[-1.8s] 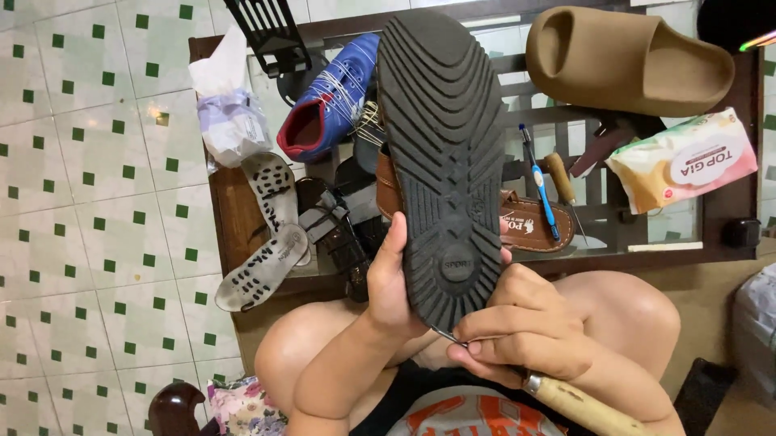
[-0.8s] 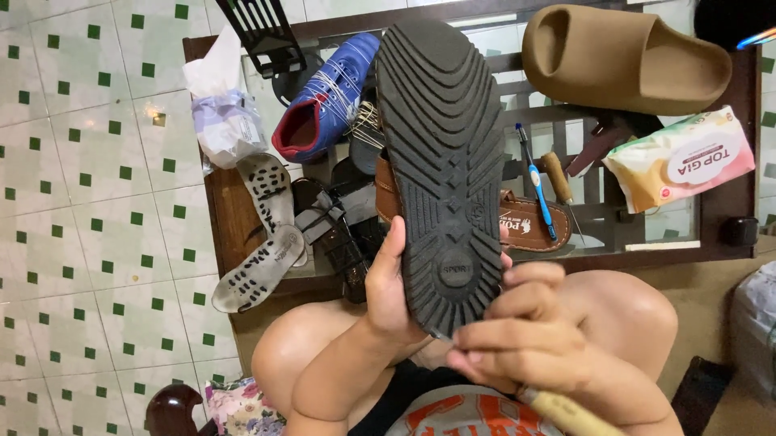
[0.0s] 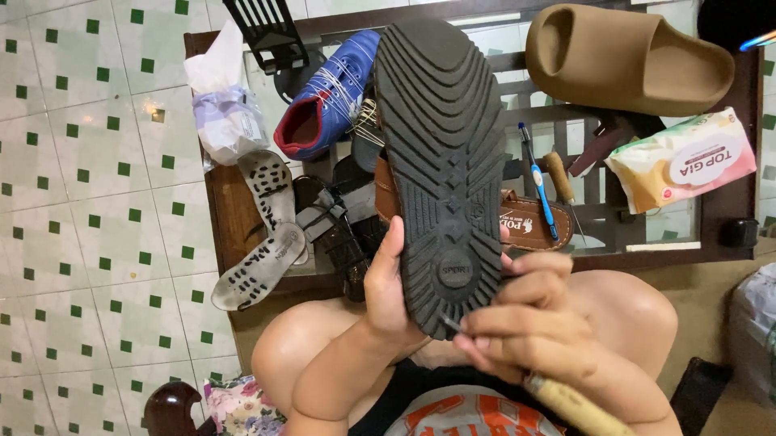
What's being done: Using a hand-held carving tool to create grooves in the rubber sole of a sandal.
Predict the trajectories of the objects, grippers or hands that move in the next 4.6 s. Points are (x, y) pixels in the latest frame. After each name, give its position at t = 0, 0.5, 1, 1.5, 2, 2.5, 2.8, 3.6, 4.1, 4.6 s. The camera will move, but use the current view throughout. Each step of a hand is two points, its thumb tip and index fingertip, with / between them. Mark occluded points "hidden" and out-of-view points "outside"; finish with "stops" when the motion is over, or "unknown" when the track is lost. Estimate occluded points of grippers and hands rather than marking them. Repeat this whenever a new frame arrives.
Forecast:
carving tool with pale wooden handle: (548, 392) (551, 395) (541, 396) (544, 412) (549, 382) (540, 410) (543, 408) (548, 388) (545, 398) (555, 377)
left hand: (396, 218)/(477, 202) (392, 216)/(475, 197) (396, 220)/(481, 205) (396, 223)/(480, 205) (398, 227)/(475, 208) (400, 235)/(485, 215) (400, 239)/(488, 216) (403, 250)/(492, 227) (405, 253)/(491, 225) (406, 259)/(493, 227)
right hand: (458, 335)/(478, 349) (459, 337)/(481, 353) (453, 335)/(474, 350) (456, 343)/(478, 358) (462, 325)/(483, 341) (453, 348)/(472, 361) (456, 351)/(475, 360) (464, 329)/(485, 348) (461, 338)/(481, 349) (469, 325)/(492, 340)

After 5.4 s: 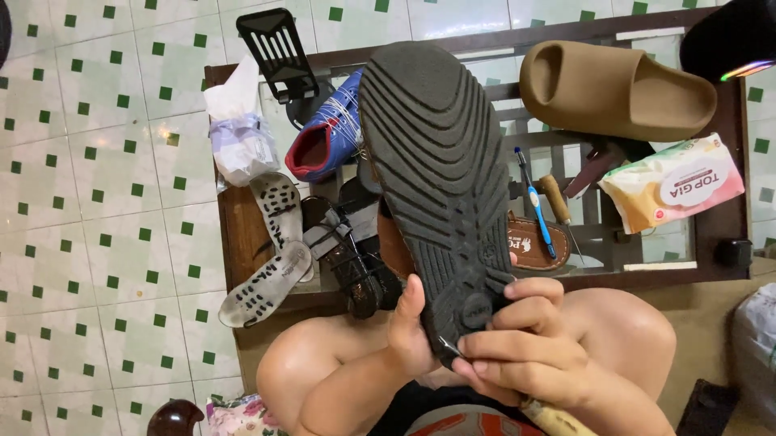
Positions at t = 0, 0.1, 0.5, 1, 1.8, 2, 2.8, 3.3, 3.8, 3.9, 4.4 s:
carving tool with pale wooden handle: (544, 417) (554, 393) (557, 386) (562, 399) (559, 407) (584, 385) (572, 406) (564, 409) (576, 400) (589, 382) (588, 403)
left hand: (413, 288)/(498, 257) (415, 288)/(498, 256) (415, 284)/(493, 265) (419, 297)/(505, 259) (417, 296)/(508, 279) (424, 298)/(494, 257) (420, 303)/(501, 276) (422, 306)/(504, 287) (425, 302)/(496, 272) (428, 301)/(496, 268) (428, 307)/(491, 275)
right hand: (462, 359)/(480, 367) (470, 340)/(489, 352) (470, 335)/(492, 347) (473, 344)/(492, 354) (473, 357)/(489, 364) (490, 329)/(515, 349) (476, 342)/(497, 353) (476, 351)/(494, 360) (477, 348)/(499, 357) (487, 336)/(510, 345) (484, 347)/(508, 361)

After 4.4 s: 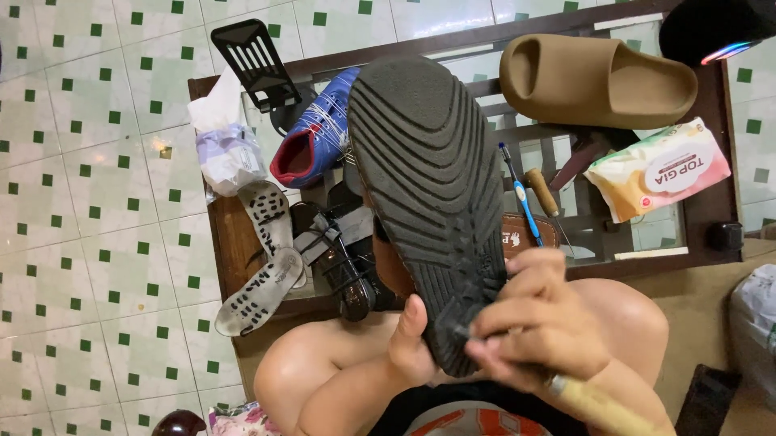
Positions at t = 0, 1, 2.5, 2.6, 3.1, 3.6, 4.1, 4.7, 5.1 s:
brown sandal with black rubber sole: (435, 203) (435, 208) (430, 210) (430, 209) (432, 231) (432, 262) (433, 277) (428, 280) (424, 275)
carving tool with pale wooden handle: (569, 390) (582, 356) (569, 388) (567, 388) (574, 423) outside outside outside outside
left hand: (416, 306)/(476, 272) (421, 310)/(475, 272) (409, 303)/(477, 268) (409, 304)/(470, 266) (410, 319)/(472, 278) (406, 362)/(476, 303) (414, 376)/(498, 328) (412, 382)/(502, 330) (412, 379)/(497, 325)
right hand: (468, 342)/(491, 354) (483, 309)/(511, 323) (477, 331)/(501, 344) (476, 336)/(501, 350) (482, 352)/(504, 374) (490, 404)/(514, 430) outside outside outside

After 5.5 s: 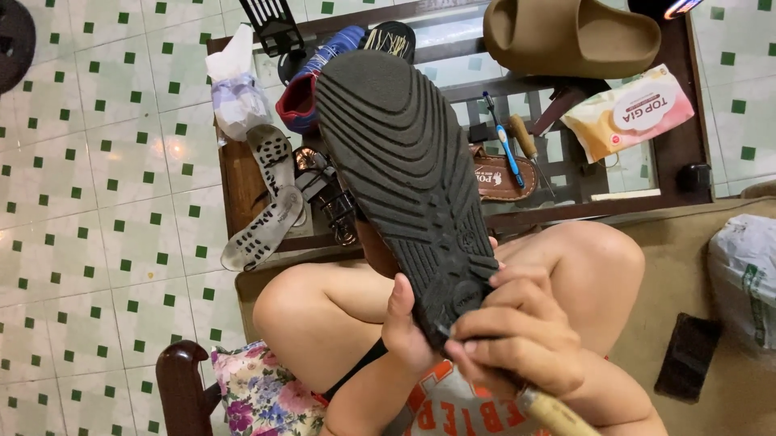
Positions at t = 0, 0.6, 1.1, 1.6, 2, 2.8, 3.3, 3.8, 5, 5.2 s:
carving tool with pale wooden handle: (537, 405) (519, 413) (513, 423) (533, 393) (537, 387) (539, 400) (525, 413) (515, 424) (530, 415) (519, 425)
left hand: (399, 282)/(475, 243) (396, 280)/(475, 241) (396, 280)/(475, 243) (395, 284)/(470, 243) (396, 282)/(471, 243) (397, 281)/(474, 241) (394, 277)/(468, 236) (393, 277)/(474, 238) (389, 276)/(463, 230) (390, 275)/(467, 234)
right hand: (455, 337)/(475, 350) (446, 345)/(459, 355) (444, 349)/(451, 361) (458, 327)/(476, 337) (460, 319)/(477, 333) (469, 335)/(481, 344) (454, 341)/(466, 351) (448, 364)/(456, 368) (460, 351)/(473, 359) (450, 359)/(462, 369)

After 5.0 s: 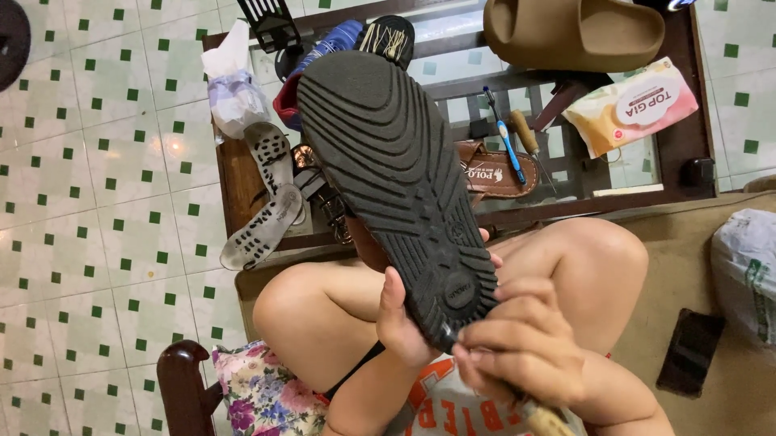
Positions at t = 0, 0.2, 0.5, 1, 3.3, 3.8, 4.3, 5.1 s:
carving tool with pale wooden handle: (531, 413) (520, 423) (528, 411) (522, 426) hidden (548, 387) (547, 388) (533, 400)
right hand: (461, 348)/(473, 356) (451, 357)/(463, 366) (466, 343)/(478, 352) (459, 355)/(467, 366) (535, 392)/(552, 378) (453, 340)/(487, 351) (456, 324)/(489, 340) (456, 325)/(479, 342)

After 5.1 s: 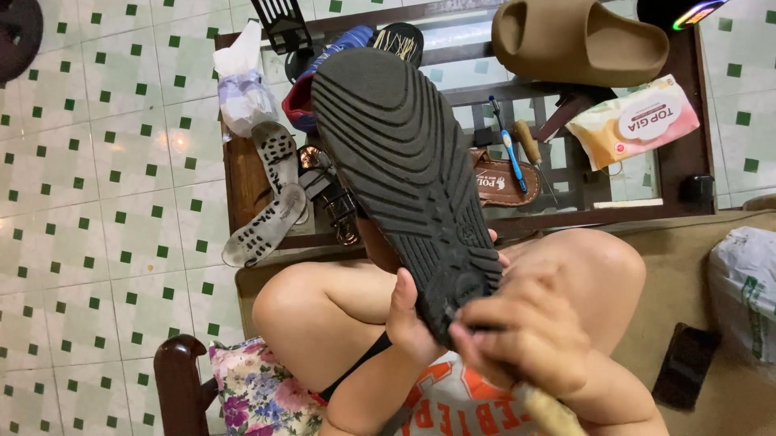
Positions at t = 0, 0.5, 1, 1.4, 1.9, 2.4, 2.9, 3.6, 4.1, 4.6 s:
brown sandal with black rubber sole: (407, 189) (407, 189) (412, 192) (419, 193) (415, 196) (425, 187) (422, 189) (415, 183) stops
carving tool with pale wooden handle: (535, 402) (527, 413) (544, 385) (548, 369) (543, 384) (533, 405) (536, 392) (518, 408) (518, 415) (527, 402)
left hand: (402, 275)/(478, 234) (401, 273)/(467, 225) (399, 274)/(482, 235) (401, 274)/(474, 229) (400, 283)/(482, 238) (406, 285)/(492, 248) (408, 282)/(491, 240) (405, 275)/(481, 231) (406, 273)/(479, 228) (401, 273)/(471, 224)
right hand: (460, 326)/(483, 343) (462, 339)/(482, 355) (478, 313)/(502, 333) (477, 299)/(498, 322) (480, 307)/(501, 329) (469, 329)/(493, 347) (469, 328)/(491, 342) (464, 335)/(480, 351) (454, 344)/(471, 362) (470, 337)/(486, 351)

